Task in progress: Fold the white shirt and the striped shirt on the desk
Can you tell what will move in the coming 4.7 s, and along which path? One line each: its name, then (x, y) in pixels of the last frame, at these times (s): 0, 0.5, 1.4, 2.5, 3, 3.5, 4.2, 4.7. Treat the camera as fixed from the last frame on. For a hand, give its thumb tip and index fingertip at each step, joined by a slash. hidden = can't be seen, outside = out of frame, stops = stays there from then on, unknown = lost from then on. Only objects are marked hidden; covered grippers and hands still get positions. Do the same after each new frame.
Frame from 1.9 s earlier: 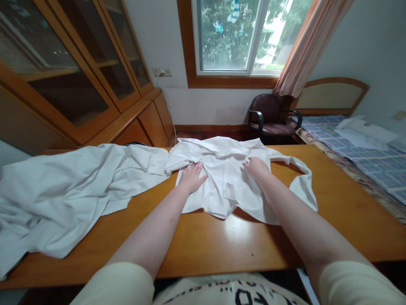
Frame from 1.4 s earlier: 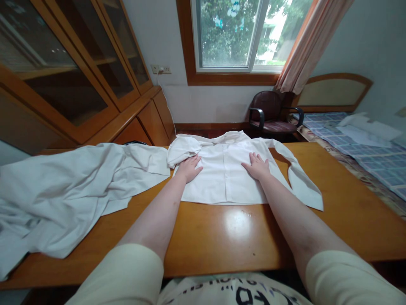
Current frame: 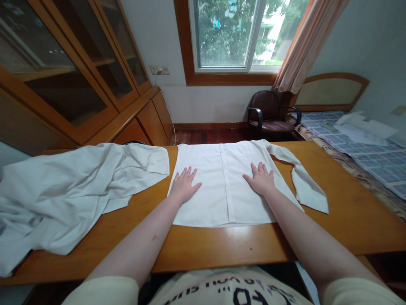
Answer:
white button-up shirt: (225, 180) (225, 182) (227, 183) (226, 195) (225, 197) (226, 200) stops
right hand: (244, 174)/(253, 164) (251, 177)/(259, 167) (250, 177)/(259, 167) (240, 173)/(248, 166) (227, 168)/(233, 158) unknown

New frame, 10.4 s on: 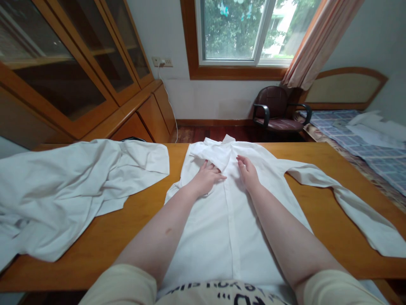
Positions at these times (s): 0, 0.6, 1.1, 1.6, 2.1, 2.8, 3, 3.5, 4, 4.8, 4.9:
left hand: (214, 180)/(227, 179) (193, 162)/(190, 156) (179, 159)/(179, 160) (180, 163)/(177, 166) (171, 160)/(171, 164) (176, 163)/(172, 167) (176, 163)/(172, 168) (175, 162)/(172, 168) (172, 183)/(176, 176) (168, 180)/(170, 180) (166, 180)/(168, 181)
right hand: (240, 161)/(238, 157) (239, 160)/(241, 156) (245, 160)/(247, 156) (247, 157)/(248, 156) (246, 158)/(246, 155) (269, 151)/(252, 151) (251, 161)/(247, 160) (277, 156)/(271, 158) (271, 178)/(271, 179) (270, 180)/(277, 189) (270, 180)/(276, 189)

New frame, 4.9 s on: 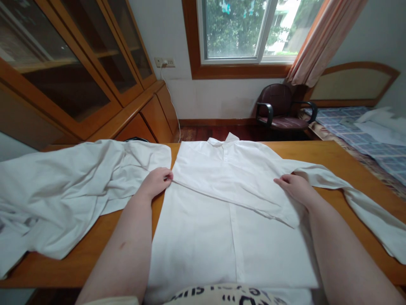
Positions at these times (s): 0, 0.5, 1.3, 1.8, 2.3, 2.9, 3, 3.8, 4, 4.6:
left hand: (169, 180)/(171, 181) (168, 181)/(173, 181) (168, 181)/(169, 182) (192, 181)/(194, 171) (194, 184)/(195, 171) (229, 175)/(227, 165) (235, 181)/(237, 172) (236, 185)/(237, 187) (230, 184)/(234, 186) (233, 180)/(238, 177)
right hand: (274, 180)/(281, 189) (270, 189)/(281, 194) (273, 183)/(281, 189) (273, 191)/(280, 189) (277, 182)/(283, 184) (267, 198)/(267, 197) (268, 197)/(269, 196) (270, 200)/(267, 198) (268, 201)/(272, 203) (270, 214)/(265, 212)

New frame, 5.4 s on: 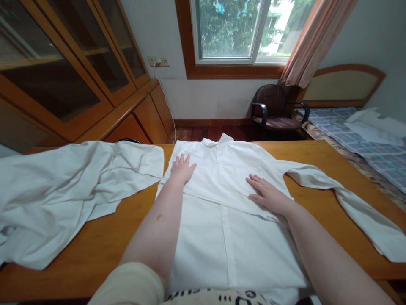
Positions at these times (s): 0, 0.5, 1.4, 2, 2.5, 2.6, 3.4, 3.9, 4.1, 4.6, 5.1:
left hand: (196, 164)/(190, 155) (188, 157)/(179, 153) (162, 159)/(162, 161) (165, 168)/(163, 175) (159, 169)/(159, 166) (160, 167)/(160, 163) (185, 176)/(181, 163) (226, 183)/(226, 169) (208, 174)/(205, 162) unknown

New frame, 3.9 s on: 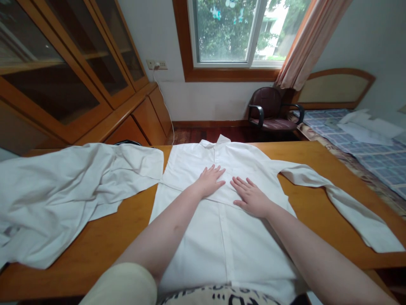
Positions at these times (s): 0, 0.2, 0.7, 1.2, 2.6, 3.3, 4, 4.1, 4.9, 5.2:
left hand: (224, 182)/(224, 169) (206, 174)/(203, 163) unknown
right hand: (233, 201)/(229, 182) (234, 202)/(229, 182) (246, 187)/(241, 181) (293, 166)/(303, 165) (266, 180)/(266, 175) (252, 182)/(247, 167) (260, 176)/(255, 174) (265, 170)/(264, 168) (263, 159)/(265, 165) (257, 162)/(260, 164)

